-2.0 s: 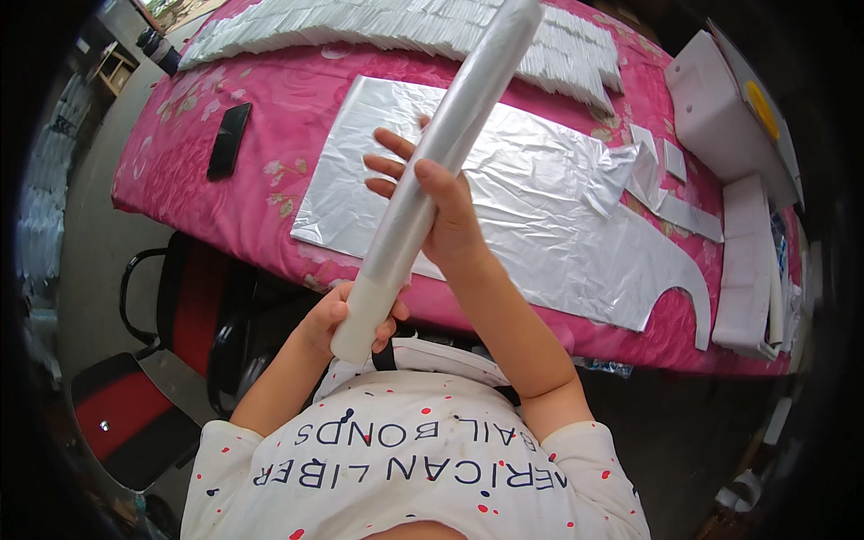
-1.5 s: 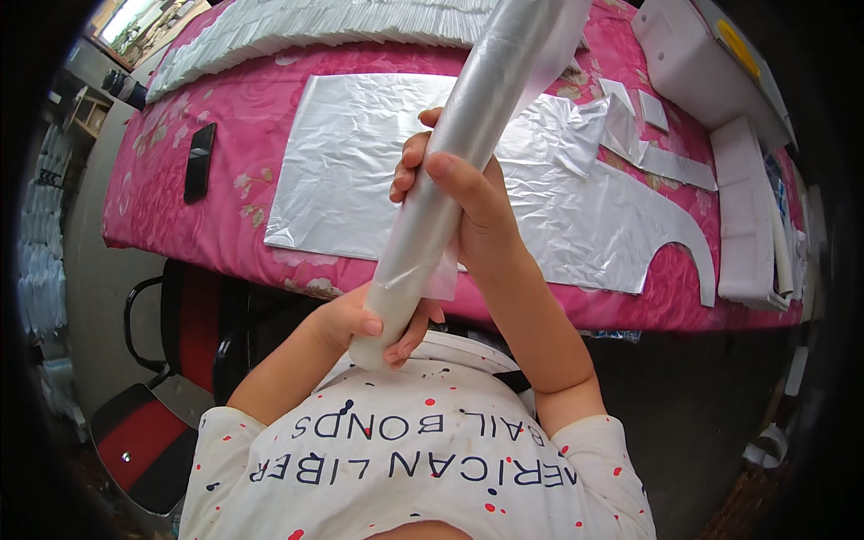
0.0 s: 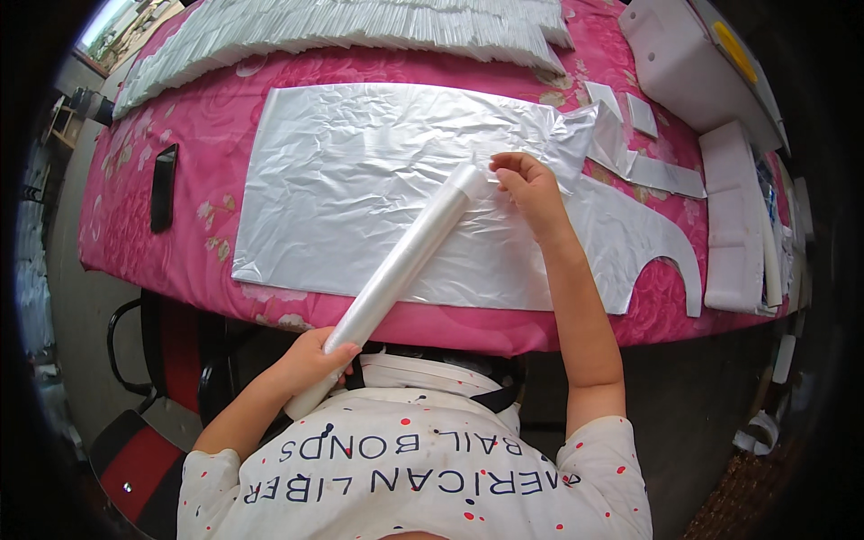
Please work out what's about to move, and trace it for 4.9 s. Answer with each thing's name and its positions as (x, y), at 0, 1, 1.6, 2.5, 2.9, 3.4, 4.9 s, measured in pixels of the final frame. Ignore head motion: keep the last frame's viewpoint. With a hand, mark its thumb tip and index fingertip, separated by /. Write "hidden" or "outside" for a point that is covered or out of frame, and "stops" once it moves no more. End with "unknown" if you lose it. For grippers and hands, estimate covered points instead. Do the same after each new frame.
white plastic tube: (385, 288) (409, 335) (440, 240) (593, 189) (448, 262) (471, 140) (471, 140)
thin translucent plastic apron: (405, 261) (539, 207) (461, 205) (454, 219) (452, 219) (448, 236) (455, 202)
left hand: (358, 350)/(356, 351) (320, 374)/(329, 340) (434, 348)/(458, 287) (433, 362)/(465, 305) (430, 343)/(464, 319) (417, 343)/(444, 326) (438, 256)/(452, 211)
right hand: (500, 169)/(494, 161) (616, 143)/(616, 147) (496, 122)/(499, 123) (597, 227)/(604, 189) (478, 275)/(458, 248) (494, 195)/(465, 168) (476, 240)/(462, 207)

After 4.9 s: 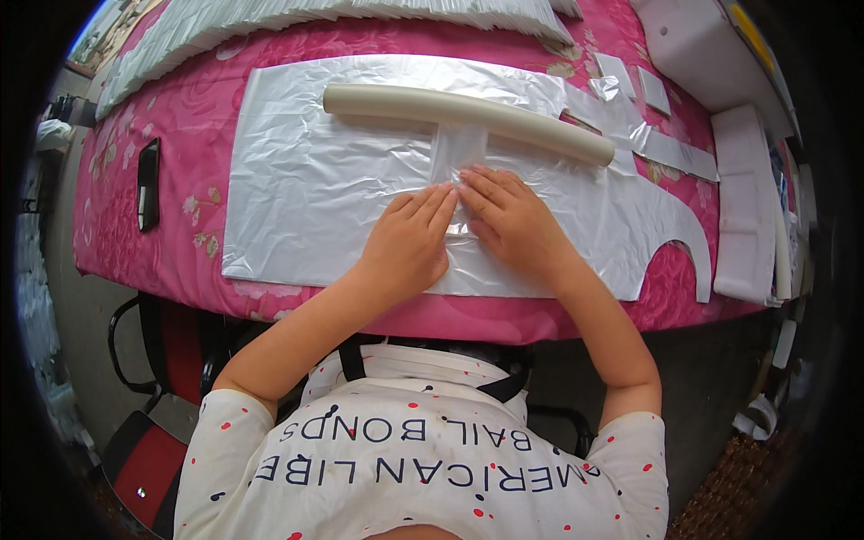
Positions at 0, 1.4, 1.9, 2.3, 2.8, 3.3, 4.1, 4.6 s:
thin translucent plastic apron: (456, 182) (455, 196) (459, 197) (460, 198) (443, 202) (549, 140) (659, 83) (659, 83)
thin translucent plastic apron: (398, 173) (398, 173) (398, 173) (398, 173) (398, 173) (398, 173) (398, 173) (514, 174)
left hand: (440, 241)/(453, 193) (445, 215)/(434, 153) unknown
right hand: (480, 223)/(465, 188) (467, 198)/(477, 221) (465, 197)/(474, 221) (472, 219)/(484, 211) (407, 225)/(413, 171) (348, 340)/(331, 316) (608, 113)/(625, 113) (617, 161)/(627, 162)

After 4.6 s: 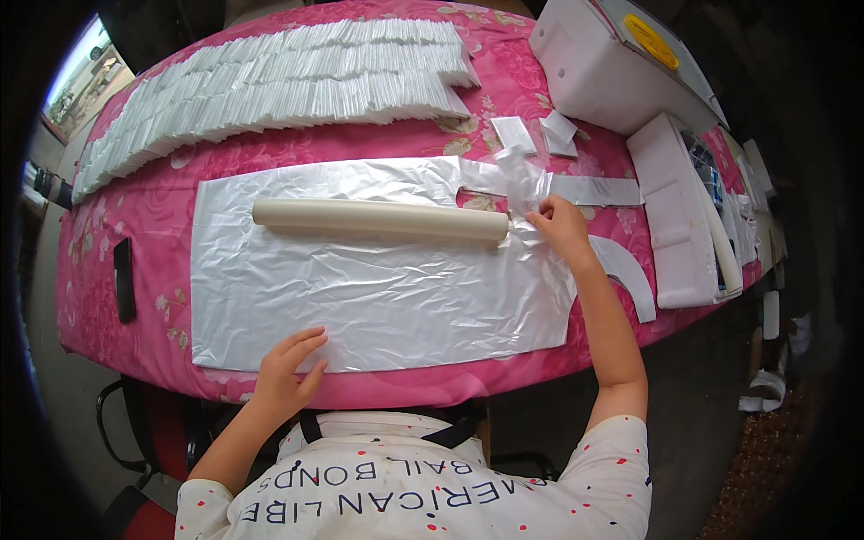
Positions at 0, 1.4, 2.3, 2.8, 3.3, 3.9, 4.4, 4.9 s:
white plastic tube: (381, 219) (446, 289) (454, 297) stops
thin translucent plastic apron: (398, 266) (396, 261) (406, 288) (376, 293) (393, 293) (419, 279) (402, 266) (404, 264)
left hand: (323, 364)/(324, 339) (450, 356)/(474, 356) (383, 313)/(384, 312) (294, 284)/(308, 284) (366, 338)/(349, 327) (345, 305)/(343, 310) (261, 280)/(259, 283) (383, 299)/(394, 264)
right hand: (530, 216)/(541, 214) (639, 287)/(646, 277) (408, 389)/(403, 366) (389, 380)/(384, 356) (355, 354)/(362, 338) (656, 283)/(655, 279) (443, 405)/(467, 390) (444, 401)/(463, 388)

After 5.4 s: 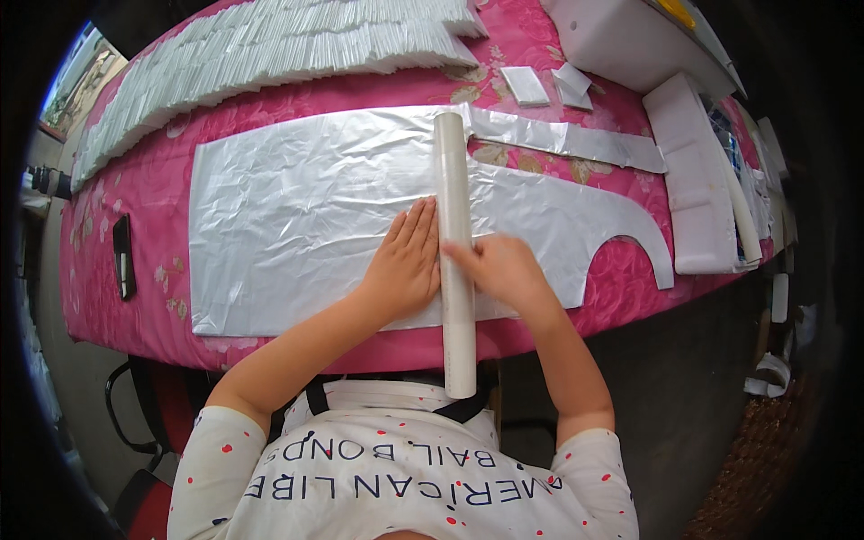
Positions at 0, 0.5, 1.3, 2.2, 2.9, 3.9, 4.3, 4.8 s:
white plastic tube: (456, 250) (456, 246) (456, 246) (456, 243) (299, 259) (236, 254) (266, 240) (290, 235)
thin translucent plastic apron: (412, 216) (412, 213) (384, 208) (442, 209) (307, 220) (243, 209) (283, 196) (305, 196)
left hand: (435, 259)/(435, 213) (435, 262)/(436, 212) (439, 259)/(437, 211) (418, 123)/(438, 130) (210, 257)/(216, 239) (261, 382)/(248, 334) (258, 361)/(296, 337) (303, 337)/(303, 322)
right hand: (446, 248)/(474, 269) (526, 112)/(517, 106) (251, 212)/(248, 187) (473, 291)/(464, 251) (273, 331)/(251, 300) (205, 233)/(235, 179) (229, 198)/(255, 173) (247, 205)/(274, 171)

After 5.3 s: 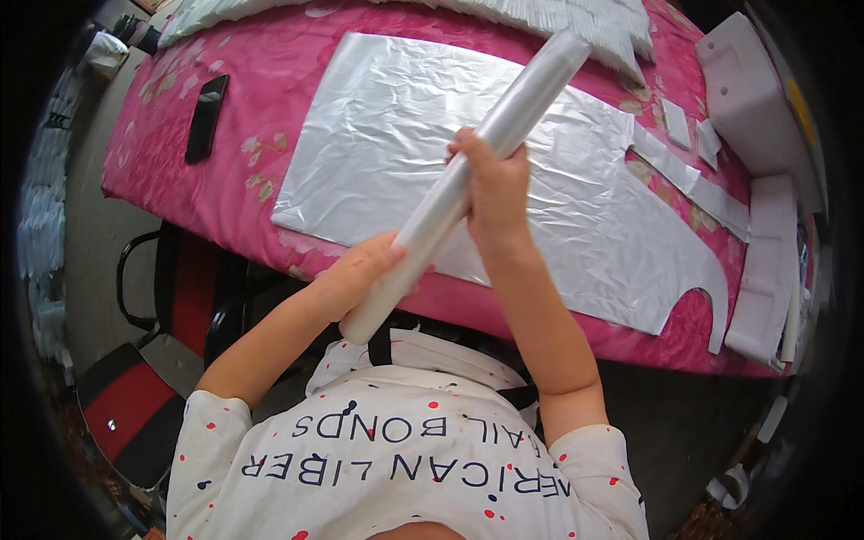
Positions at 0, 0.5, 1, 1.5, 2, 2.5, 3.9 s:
white plastic tube: (456, 186) (424, 260) (420, 261) (415, 260) (418, 259) (417, 259) (501, 228)
thin translucent plastic apron: (478, 157) (457, 227) (456, 226) (448, 230) (452, 228) (451, 229) (504, 189)
left hand: (409, 244)/(422, 236) (369, 308)/(386, 333) (361, 310)/(391, 332) (349, 301)/(390, 337) (359, 322)/(392, 333) (364, 327)/(392, 329) (455, 338)/(488, 274)
right hand: (457, 135)/(476, 129) (597, 133)/(599, 126) (567, 143)/(556, 141) (521, 160)/(523, 170) (548, 133)/(535, 156) (523, 157)/(522, 169) (553, 107)/(551, 113)

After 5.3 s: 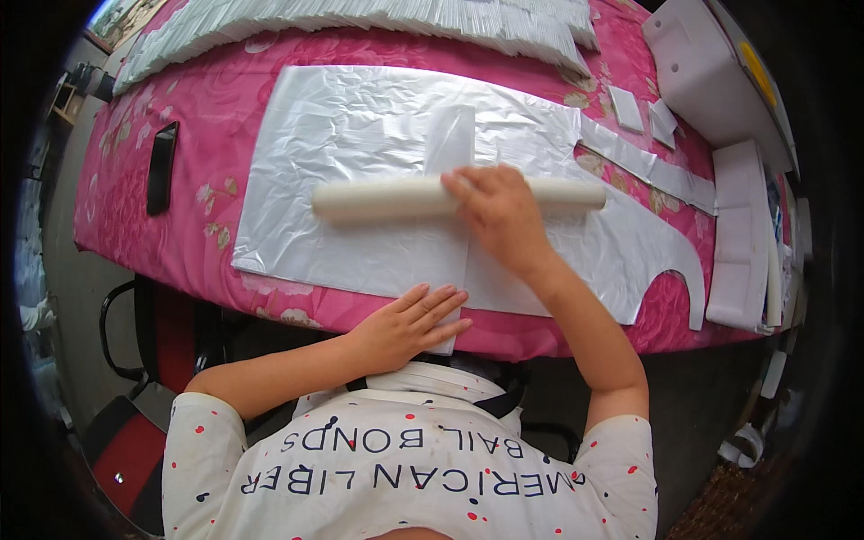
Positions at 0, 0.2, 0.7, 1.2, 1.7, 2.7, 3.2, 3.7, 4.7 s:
white plastic tube: (459, 197) (474, 119) (473, 128) stops
thin translucent plastic apron: (444, 232) (444, 227) (444, 233) (442, 246) (448, 189) (436, 241) (433, 214) (438, 210) hidden
left hand: (427, 339)/(464, 318) (423, 339)/(463, 321) (409, 347)/(438, 330) (424, 284)/(436, 240) (449, 274)/(450, 215) (404, 291)/(431, 262) (416, 229)/(399, 193) (460, 257)/(449, 187) (327, 338)/(340, 332)
right hand: (469, 208)/(452, 179) (473, 130)/(461, 103) (469, 299)/(435, 275) (468, 265)/(453, 250) (459, 218)/(466, 235) (459, 275)/(442, 263) (455, 220)/(464, 237) (454, 212)/(465, 233) (310, 317)/(312, 260)

